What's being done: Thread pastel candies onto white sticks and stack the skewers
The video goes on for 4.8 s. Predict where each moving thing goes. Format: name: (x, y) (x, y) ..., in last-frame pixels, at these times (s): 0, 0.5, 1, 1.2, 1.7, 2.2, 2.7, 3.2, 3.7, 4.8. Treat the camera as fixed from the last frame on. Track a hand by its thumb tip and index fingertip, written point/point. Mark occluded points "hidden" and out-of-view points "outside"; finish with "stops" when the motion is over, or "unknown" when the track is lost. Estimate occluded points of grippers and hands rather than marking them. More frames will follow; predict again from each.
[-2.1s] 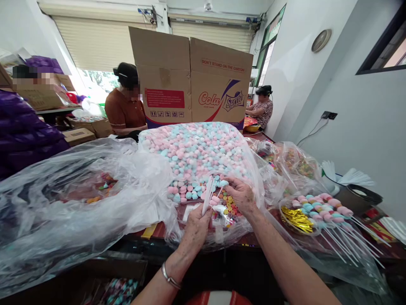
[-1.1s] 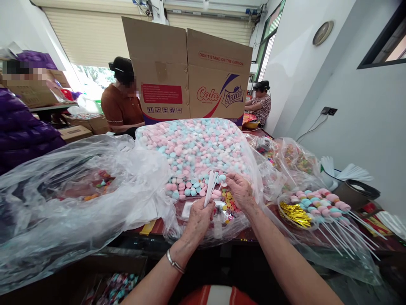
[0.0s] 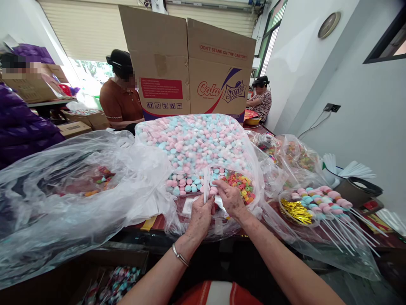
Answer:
bundle of white sticks: (206, 186) (199, 189) (209, 192) (210, 191) (207, 187) (204, 182) (198, 186) (199, 186) (200, 187) (206, 188)
left hand: (215, 196)/(213, 206) (208, 199)/(207, 204) (213, 202)/(213, 210) (213, 203)/(214, 210) (212, 200)/(212, 208) (209, 194)/(208, 203) (207, 197)/(206, 203) (206, 198)/(205, 205) (206, 200)/(207, 205) (212, 200)/(212, 205)
right hand: (219, 186)/(212, 183) (218, 186)/(215, 186) (223, 179)/(219, 176) (224, 182)/(219, 176) (223, 183)/(220, 179) (223, 180)/(217, 176) (226, 188)/(222, 188) (224, 184)/(221, 186) (222, 188)/(218, 188) (218, 185)/(213, 183)

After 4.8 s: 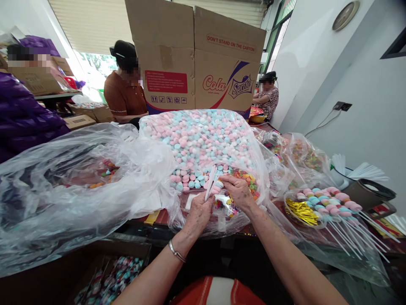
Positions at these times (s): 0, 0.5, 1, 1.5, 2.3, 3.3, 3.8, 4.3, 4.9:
bundle of white sticks: (210, 184) (198, 181) (189, 182) (187, 181) (201, 185) (205, 186) (204, 186) (204, 185) (203, 179)
white stick with pastel candies: (215, 189) (208, 183) (200, 183) (198, 182) (209, 189) (212, 191) (211, 191) (211, 189) (213, 182)
blue pastel candy: (218, 184) (212, 177) (203, 177) (200, 176) (213, 185) (215, 187) (214, 186) (214, 186) (216, 177)
blue pastel candy: hidden hidden hidden (206, 185) (220, 176) (221, 179) (219, 177) (217, 180) (218, 170)
left hand: (215, 197)/(215, 202) (208, 190)/(205, 202) (202, 191)/(200, 197) (199, 190)/(197, 197) (206, 197)/(206, 203) (208, 198)/(211, 201) (208, 198)/(211, 200) (210, 197)/(210, 197) (215, 189)/(212, 198)
right hand: (221, 182)/(217, 179) (229, 182)/(225, 185) (216, 178)/(213, 176) (209, 184)/(208, 186) (217, 181)/(221, 177) (222, 179)/(222, 176) (220, 179)/(217, 173) (219, 183)/(214, 178) (223, 172)/(224, 159)

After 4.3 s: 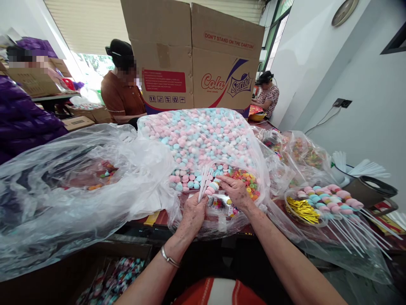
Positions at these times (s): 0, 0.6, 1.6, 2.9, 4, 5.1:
white stick with pastel candies: (211, 189) (213, 182) (214, 179) (219, 183) (217, 188) (215, 179)
blue pastel candy: (214, 186) (215, 177) hidden (222, 178) (221, 186) (217, 175)
blue pastel candy: (217, 180) (218, 170) (213, 168) (226, 171) (227, 181) (219, 168)
left hand: (210, 197)/(211, 198) (215, 189)/(213, 198) (220, 194)/(218, 200) (213, 196)/(213, 203) (211, 195)/(207, 203) (218, 190)/(215, 193)
right hand: (219, 183)/(214, 178) (223, 172)/(224, 159) (213, 182)/(215, 182) (230, 168)/(228, 168) (226, 191)/(220, 180) (214, 181)/(212, 180)

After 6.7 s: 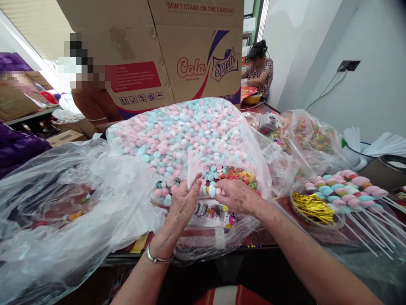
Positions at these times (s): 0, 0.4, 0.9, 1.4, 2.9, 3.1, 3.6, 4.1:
bundle of white sticks: (192, 171) (200, 177) (196, 180) (195, 179) (195, 185) stops
white stick with pastel candies: (210, 191) (212, 192) (209, 195) (210, 197) (210, 184) (212, 187) (212, 182) (216, 176)
blue pastel candy: (204, 190) hidden hidden hidden (214, 168) (216, 173) (215, 166) (217, 161)
left hand: (205, 183)/(203, 177) (214, 193)/(211, 187) (210, 196)/(208, 191) (208, 196)/(206, 193) (209, 194)/(208, 202) (212, 196)/(210, 204) (215, 193)/(212, 202) (222, 195)/(217, 200)
right hand: (219, 194)/(221, 198) (212, 197)/(212, 197) (216, 198)/(216, 201) (216, 198)/(216, 201) (222, 170)/(221, 160) (219, 172)/(214, 166) (210, 186)/(212, 175) (212, 181)/(212, 174)

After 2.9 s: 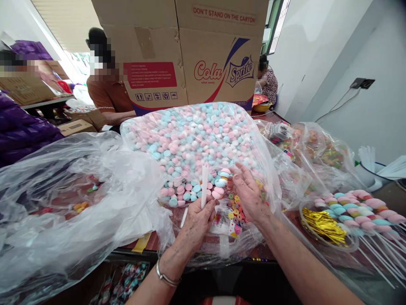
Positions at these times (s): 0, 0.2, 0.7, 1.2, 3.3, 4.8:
bundle of white sticks: (204, 188) (205, 189) (204, 188) (207, 189) (210, 194) (198, 198)
white stick with pastel candies: (219, 189) (222, 192) (222, 187) (226, 181) hidden hidden
left hand: (218, 199)/(215, 207) (221, 202)/(218, 209) (224, 198)/(219, 207) (232, 201)/(224, 205) (228, 206)/(227, 207) (212, 208)/(214, 208)
right hand: (233, 176)/(232, 165) (231, 177)/(224, 171) (221, 191)/(221, 180) (222, 186)/(221, 178) (222, 238)/(223, 206) (233, 190)/(229, 191)

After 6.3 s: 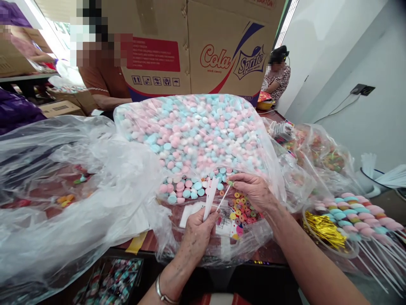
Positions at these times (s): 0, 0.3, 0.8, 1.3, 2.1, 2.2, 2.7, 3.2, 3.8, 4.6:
bundle of white sticks: (210, 199) (208, 199) (200, 199) (197, 198) (198, 198) (199, 198) (209, 199) (209, 199) (205, 201) (193, 197)
single white stick: (223, 199) (221, 197) (214, 198) (212, 196) (214, 193) (215, 195) (221, 198) (219, 200) (216, 200) (206, 201)
green candy ring: (230, 183) (217, 205) hidden hidden hidden hidden hidden hidden hidden hidden
blue pastel candy: hidden hidden hidden hidden hidden hidden (232, 180) (227, 183) (217, 196) (207, 198)
left hand: (219, 211)/(220, 216) (217, 212)/(218, 216) (213, 208)/(214, 213) (212, 208)/(212, 212) (213, 208)/(213, 211) (214, 208)/(214, 213) (216, 212)/(218, 218) (215, 213)/(217, 217) (212, 214)/(214, 217) (207, 207)/(207, 211)
right hand: (232, 184)/(229, 180) (221, 203)/(215, 200) (231, 185)/(227, 187) (228, 180)/(223, 179) (219, 187)/(213, 185) (219, 185)/(216, 182) (234, 179)/(232, 176) (229, 185)/(225, 177) (219, 203)/(210, 195) (222, 179)/(218, 178)

